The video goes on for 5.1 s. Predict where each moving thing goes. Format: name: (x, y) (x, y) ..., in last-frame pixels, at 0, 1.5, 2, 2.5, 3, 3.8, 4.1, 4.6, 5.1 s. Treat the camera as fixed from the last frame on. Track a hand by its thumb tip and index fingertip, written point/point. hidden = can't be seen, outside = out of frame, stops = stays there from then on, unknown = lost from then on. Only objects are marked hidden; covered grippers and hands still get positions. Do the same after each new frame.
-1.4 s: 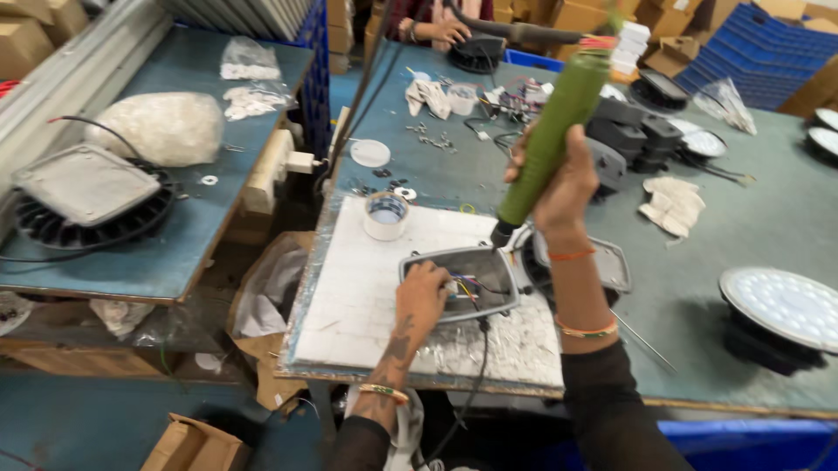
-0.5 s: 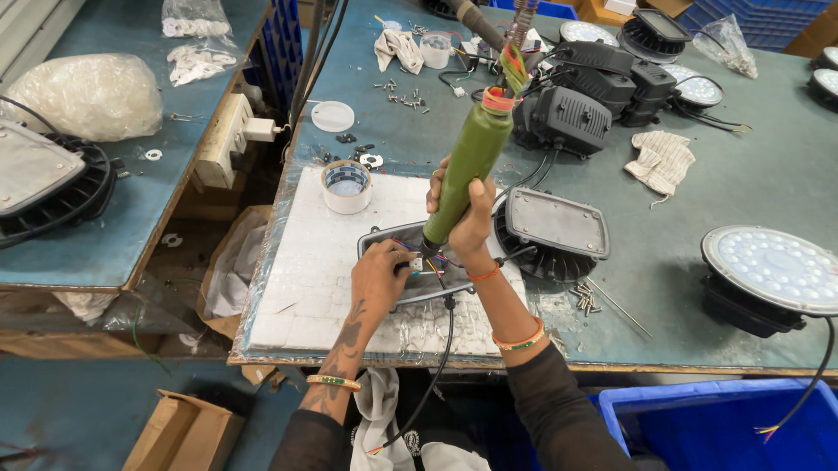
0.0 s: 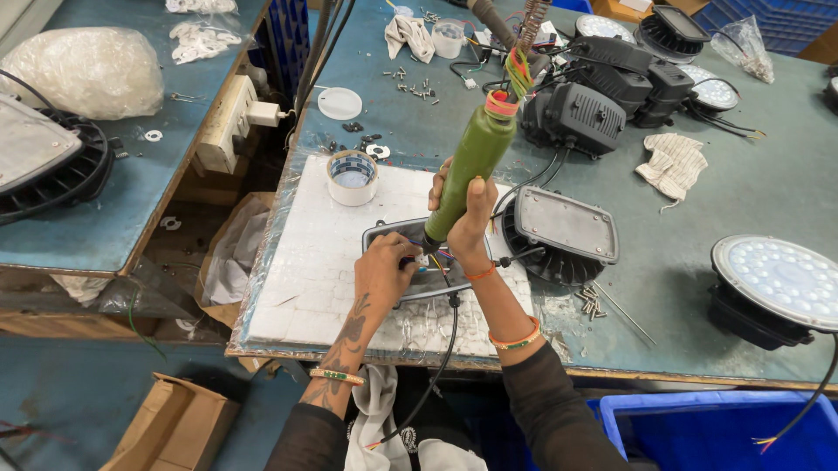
green electric screwdriver: (470, 170) (476, 185) (467, 186) (475, 182) (530, 127) (570, 41) stops
white terminal connector with colored wires: (423, 260) (421, 259) (421, 259) (421, 258) (423, 260) (426, 258) (439, 252) (436, 235) (448, 242)
left hand: (416, 267)/(419, 254) (416, 266)/(418, 253) (416, 265)/(418, 252) (416, 265)/(418, 253) (417, 266)/(420, 252) (420, 262)/(423, 250) (431, 253)/(437, 244) (430, 237)/(432, 229) (442, 248)/(447, 237)
right hand: (484, 184)/(449, 169) (484, 203)/(451, 178) (476, 206)/(446, 184) (484, 198)/(450, 178) (512, 153)/(492, 143) (464, 265)/(464, 257) (463, 270)/(460, 263) (448, 270)/(443, 248) (472, 269)/(462, 251)

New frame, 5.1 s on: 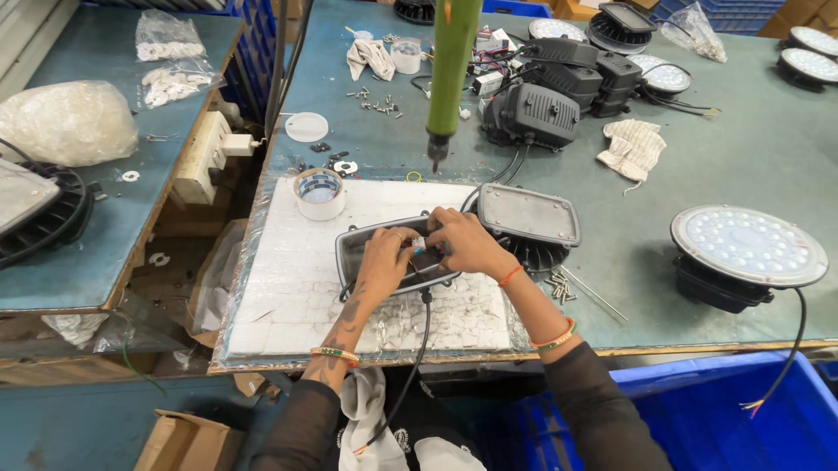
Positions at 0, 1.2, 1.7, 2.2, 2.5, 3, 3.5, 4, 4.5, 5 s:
white terminal connector with colored wires: (418, 243) (425, 261) stops
left hand: (412, 250)/(416, 239) (421, 272)/(425, 255) (419, 271)/(427, 253) (419, 269)/(422, 265) (416, 272)/(421, 268) (419, 267)/(418, 253) (418, 266)/(420, 253) (413, 271)/(419, 255) stops
right hand: (443, 267)/(432, 250) (442, 261)/(445, 254) (435, 265)/(437, 258) stops

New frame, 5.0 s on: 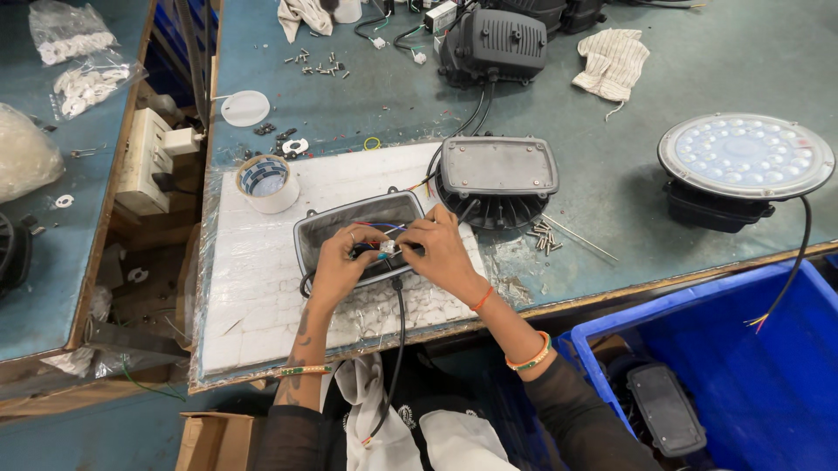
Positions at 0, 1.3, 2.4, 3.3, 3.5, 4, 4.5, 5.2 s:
green electric screwdriver: hidden outside (292, 168) (327, 175) (335, 176) (345, 171) (353, 178) (375, 174)
right hand: (404, 249)/(400, 244) outside (400, 165)/(371, 157) (405, 185)/(378, 172) (405, 190)/(377, 175) (405, 192)/(380, 168) (406, 196)/(382, 165) (412, 189)/(384, 172)

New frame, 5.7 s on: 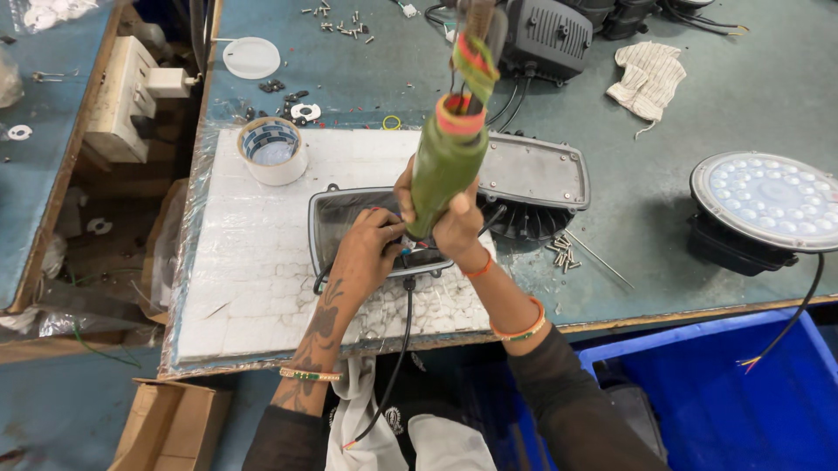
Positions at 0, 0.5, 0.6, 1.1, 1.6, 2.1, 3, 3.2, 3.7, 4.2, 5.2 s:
green electric screwdriver: (445, 164) (525, 46) outside stops
right hand: (462, 200)/(416, 174) (465, 134)/(449, 107) (462, 160)/(449, 149) (434, 255)/(434, 247) (435, 249)/(436, 245) (436, 245)/(437, 239) (417, 251)/(420, 243) stops

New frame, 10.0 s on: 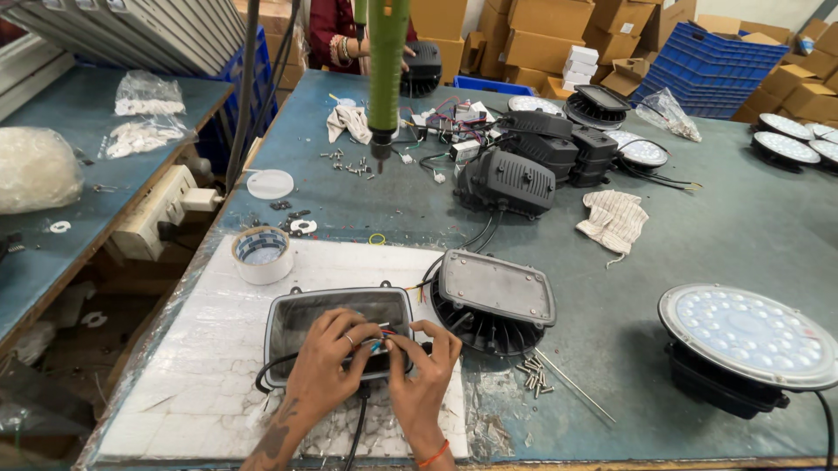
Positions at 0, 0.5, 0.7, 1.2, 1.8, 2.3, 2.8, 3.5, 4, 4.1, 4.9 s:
white terminal connector with colored wires: (375, 343) (373, 343) (373, 342) (373, 343) (366, 352) (365, 352) (368, 352) (366, 352) (363, 355) (361, 356) (363, 347)
left hand: (368, 347)/(375, 329) (365, 366)/(384, 341) (367, 368)/(386, 341) (367, 366)/(387, 344) (366, 364)/(368, 345) (366, 367)/(371, 343) (361, 370)/(369, 331) (363, 364)/(362, 344) (358, 366)/(359, 346) (358, 365)/(358, 346) (360, 356)/(359, 338)
right hand: (390, 345)/(391, 338) (394, 344)/(396, 337) (394, 345)/(396, 336) (393, 346)/(397, 337) (379, 364)/(386, 362) (381, 355)/(384, 351) (385, 352)/(388, 346) (383, 352)/(388, 348) (375, 359)/(376, 352) (376, 358)/(377, 354) (381, 352)/(383, 346)

